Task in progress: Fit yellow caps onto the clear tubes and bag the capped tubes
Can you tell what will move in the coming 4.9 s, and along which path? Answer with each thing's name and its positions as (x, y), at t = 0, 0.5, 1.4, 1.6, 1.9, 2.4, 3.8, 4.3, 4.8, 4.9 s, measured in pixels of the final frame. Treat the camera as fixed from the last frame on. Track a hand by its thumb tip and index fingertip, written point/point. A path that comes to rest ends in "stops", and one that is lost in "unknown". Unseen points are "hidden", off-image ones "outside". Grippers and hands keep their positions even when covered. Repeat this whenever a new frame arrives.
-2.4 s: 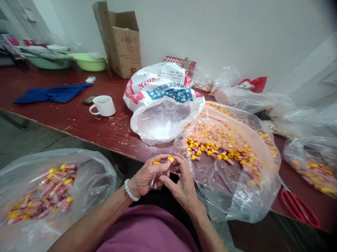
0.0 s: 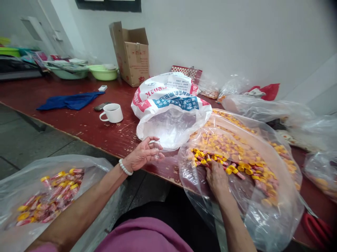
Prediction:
clear plastic tube: (155, 144) (173, 170) (167, 175) (156, 150) (168, 128) (168, 137) hidden hidden hidden hidden
yellow cap with pink insert: hidden (198, 169) (169, 170) (157, 146) (170, 126) (170, 134) hidden hidden hidden hidden
left hand: (159, 151)/(160, 140) (176, 167)/(169, 164) (173, 162)/(174, 171) (162, 140)/(163, 145) (174, 130)/(172, 129) (176, 139)/(175, 137) unknown
right hand: (209, 165)/(207, 163) (206, 169)/(202, 161) (191, 175)/(191, 167) (200, 167)/(201, 159) (200, 167)/(199, 161) (213, 167)/(210, 161) (222, 174)/(223, 167) (218, 172)/(218, 167) stops

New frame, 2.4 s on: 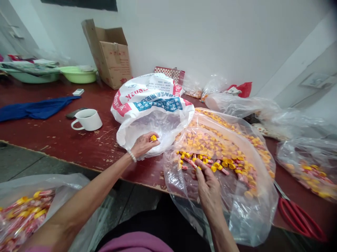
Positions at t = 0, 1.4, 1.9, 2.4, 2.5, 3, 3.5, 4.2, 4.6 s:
yellow cap with pink insert: hidden hidden (203, 170) (204, 169) (202, 168) (175, 166) (164, 170) (163, 175) (165, 177)
clear plastic tube: hidden hidden hidden hidden hidden (160, 168) (160, 174) (159, 178) (161, 180)
right hand: (197, 168)/(195, 161) (207, 172)/(208, 165) (204, 171)/(204, 165) (203, 170)/(205, 167) (203, 171)/(204, 168) (177, 169)/(181, 164) (167, 183)/(170, 169) (184, 176)/(179, 171) (175, 183)/(172, 175)

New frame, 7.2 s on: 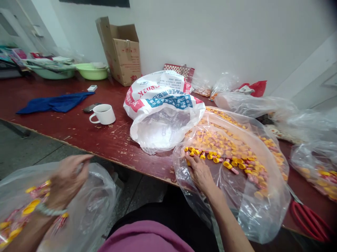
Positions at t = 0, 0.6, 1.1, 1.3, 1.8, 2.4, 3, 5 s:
yellow cap with pink insert: hidden (206, 165) (170, 165) (166, 167) (168, 149) (170, 137) (166, 167) hidden
yellow cap with pink insert: hidden hidden hidden hidden hidden (203, 161) (179, 167) hidden
left hand: (100, 158)/(108, 152) (162, 133)/(165, 133) (167, 174)/(170, 173) (169, 177)/(172, 175) (158, 142)/(160, 148) (168, 138)/(172, 137) (175, 175)/(177, 170) (63, 166)/(64, 158)
right hand: (190, 165)/(185, 156) (205, 163)/(204, 161) (174, 169)/(171, 166) (169, 176)/(166, 169) (197, 164)/(196, 158) (204, 163)/(205, 161) (183, 170)/(182, 158) (212, 166)/(212, 162)

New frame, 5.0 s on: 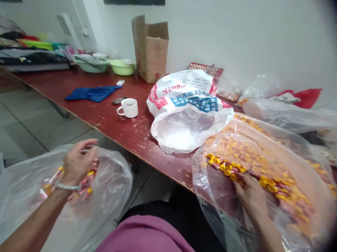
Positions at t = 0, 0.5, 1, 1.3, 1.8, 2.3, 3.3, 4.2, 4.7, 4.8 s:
clear plastic tube: hidden hidden hidden (180, 131) (195, 157) (196, 160) (190, 163) (192, 168) (195, 177) (197, 178)
yellow cap with pink insert: hidden (233, 178) (236, 178) (236, 177) (214, 152) (202, 156) (188, 155) (195, 160) (200, 172) (202, 173)
yellow cap with pink insert: hidden hidden hidden hidden hidden hidden hidden (238, 178) (224, 185) (222, 186)
clear plastic tube: hidden hidden hidden hidden hidden hidden hidden (202, 178) (207, 180) (210, 182)
left hand: (95, 148)/(96, 142) (205, 122)/(204, 124) (202, 125)/(200, 126) (188, 137)/(184, 133) (202, 170)/(196, 160) (203, 169)/(203, 161) (209, 169)/(209, 160) (212, 181)/(210, 175) (210, 191)/(208, 185) (212, 194)/(210, 186)
right hand: (235, 180)/(234, 174) (237, 184)/(234, 176) (241, 184)/(238, 177) (241, 172)/(238, 172) (220, 150)/(220, 150) (203, 163)/(204, 156) (209, 179)/(204, 173) (244, 179)/(238, 174) (230, 184)/(223, 179) (226, 185)/(220, 181)

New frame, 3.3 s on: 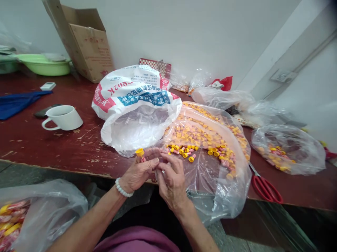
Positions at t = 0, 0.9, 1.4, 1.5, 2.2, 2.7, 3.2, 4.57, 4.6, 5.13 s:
clear plastic tube: (143, 161) (149, 164) (154, 172) (154, 172) (150, 170) (153, 172) (159, 176) hidden hidden hidden
yellow cap with pink insert: (140, 153) (151, 156) (158, 165) (158, 166) (153, 162) (158, 165) (163, 169) hidden hidden hidden
yellow cap with pink insert: hidden (189, 157) (176, 169) (174, 171) (167, 167) (167, 172) hidden (159, 173) (158, 173) (170, 180)
clear plastic tube: hidden (159, 170) (164, 170) (166, 171) (161, 172) (161, 174) hidden (154, 180) (154, 179) (163, 184)
left hand: (160, 160)/(161, 151) (166, 169)/(167, 164) (168, 179)/(166, 174) (169, 181)/(168, 174) (168, 180)/(168, 174) (171, 183)/(167, 181) (172, 185)/(169, 183) (159, 184)/(160, 177) (158, 184)/(159, 176) (168, 190)/(170, 184)
right hand: (163, 169)/(157, 166) (192, 156)/(190, 154) (179, 167)/(176, 164) (176, 168)/(174, 166) (177, 166)/(175, 160) (165, 177)/(165, 172) (166, 175)/(165, 172) (165, 153)/(164, 148) (166, 153)/(164, 149) (177, 177)/(171, 170)

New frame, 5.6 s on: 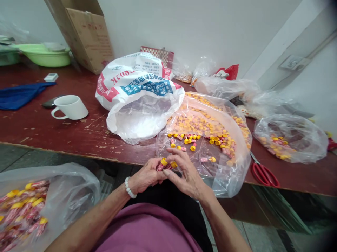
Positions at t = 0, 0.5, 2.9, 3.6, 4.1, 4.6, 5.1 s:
yellow cap with pink insert: (164, 162) (120, 162) hidden hidden hidden hidden hidden
clear plastic tube: (160, 167) (119, 169) hidden hidden hidden hidden hidden
yellow cap with pink insert: (173, 165) (127, 162) hidden hidden hidden hidden hidden
clear plastic tube: (167, 167) (125, 170) hidden hidden hidden hidden hidden
clear plastic tube: hidden hidden hidden (138, 123) (159, 151) (155, 155) (153, 154)
yellow cap with pink insert: hidden hidden hidden hidden (171, 143) (161, 149) (155, 147)
left hand: (170, 174)/(169, 170) (122, 152)/(135, 162) (140, 116)/(141, 111) (145, 123)/(143, 117) (167, 159)/(169, 154) (168, 162)/(169, 158) (165, 156)/(169, 151)
right hand: (166, 172)/(164, 164) (191, 147)/(191, 144) unknown

